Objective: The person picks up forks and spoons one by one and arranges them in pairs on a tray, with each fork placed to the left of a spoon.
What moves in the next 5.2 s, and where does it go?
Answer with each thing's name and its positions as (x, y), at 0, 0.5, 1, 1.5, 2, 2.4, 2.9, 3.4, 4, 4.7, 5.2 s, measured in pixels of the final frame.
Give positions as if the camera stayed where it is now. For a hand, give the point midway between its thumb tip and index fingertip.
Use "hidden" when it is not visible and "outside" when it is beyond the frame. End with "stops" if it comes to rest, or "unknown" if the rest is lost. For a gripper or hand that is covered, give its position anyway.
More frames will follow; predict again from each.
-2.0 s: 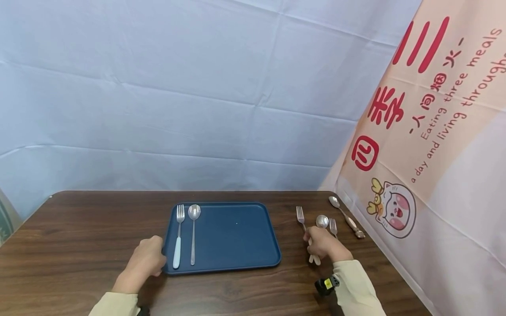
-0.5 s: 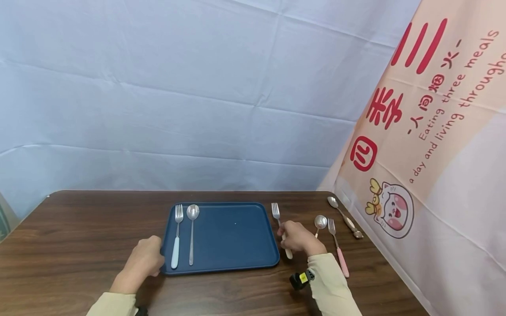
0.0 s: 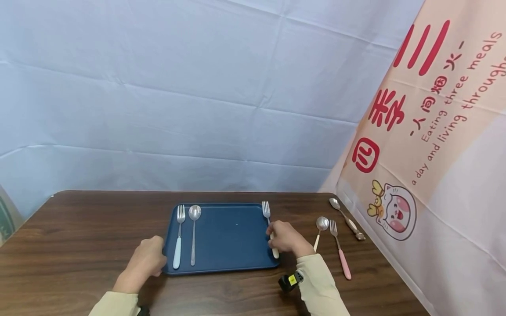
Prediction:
cream-handled fork: (270, 230) (258, 232) (246, 232) (234, 234) (225, 236) (220, 236) stops
right hand: (274, 240) (262, 242) (249, 242) (236, 244) (227, 246) (222, 247) (219, 245) stops

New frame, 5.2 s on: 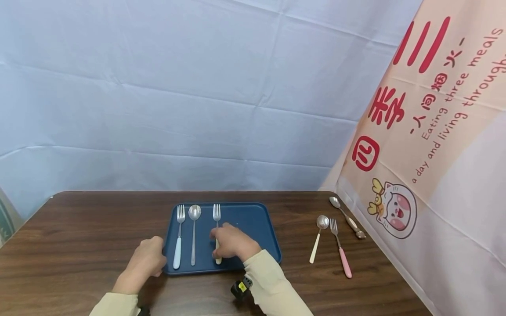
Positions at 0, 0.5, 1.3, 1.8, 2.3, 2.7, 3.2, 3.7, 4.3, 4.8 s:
right hand: (218, 247) (220, 248) (235, 245) (250, 244) (263, 243) (273, 241) (286, 243) (300, 240) (310, 243) (316, 245)

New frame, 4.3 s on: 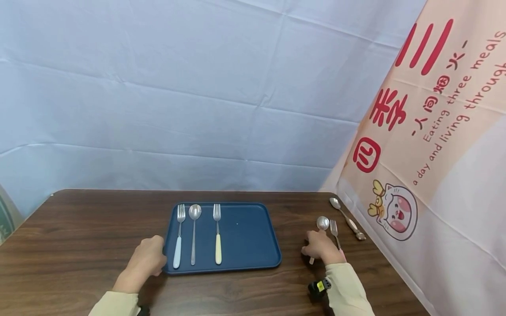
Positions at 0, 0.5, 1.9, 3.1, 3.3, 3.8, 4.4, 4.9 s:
cream-handled spoon: (318, 238) (318, 238) (312, 238) (309, 233) (308, 233) (301, 233) (284, 231) (275, 231)
right hand: (310, 244) (316, 246) (318, 247) (318, 242) (317, 243) (308, 241) (292, 241) (282, 241)

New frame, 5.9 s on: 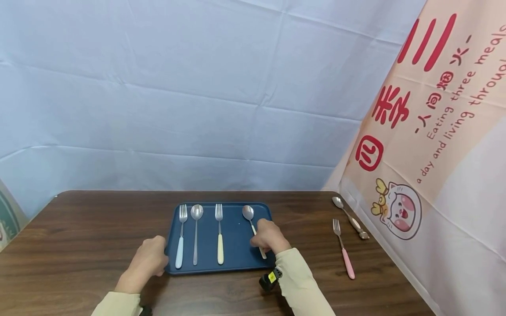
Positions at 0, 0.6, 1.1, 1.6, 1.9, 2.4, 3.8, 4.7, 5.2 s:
cream-handled spoon: (255, 232) (245, 233) (238, 233) (237, 234) stops
right hand: (263, 241) (253, 243) (246, 244) (243, 244) (242, 244) (238, 242) (239, 242) (232, 243) (235, 242)

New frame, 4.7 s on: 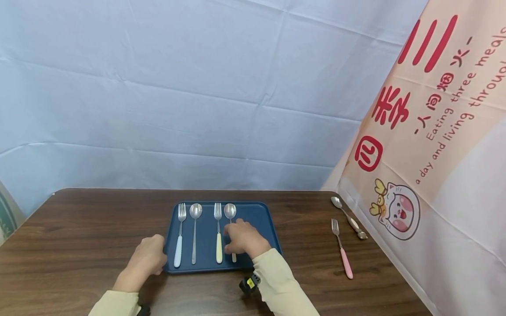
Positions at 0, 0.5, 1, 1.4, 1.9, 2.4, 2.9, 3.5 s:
right hand: (231, 242) (234, 241) (243, 240) (253, 238) (265, 240) (280, 241) (289, 244) (303, 245)

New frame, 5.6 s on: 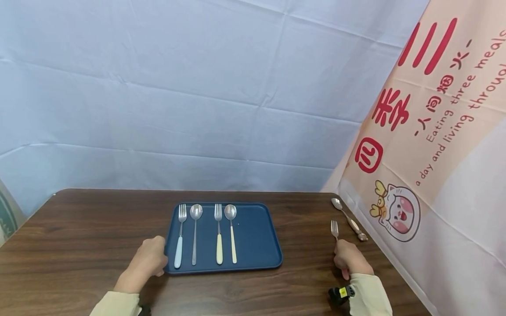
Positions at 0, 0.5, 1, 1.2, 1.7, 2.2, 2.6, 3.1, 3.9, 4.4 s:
pink-handled fork: hidden (339, 248) (335, 245) (334, 242) (331, 242) (320, 242) (310, 238) (299, 235) (281, 232) (272, 232)

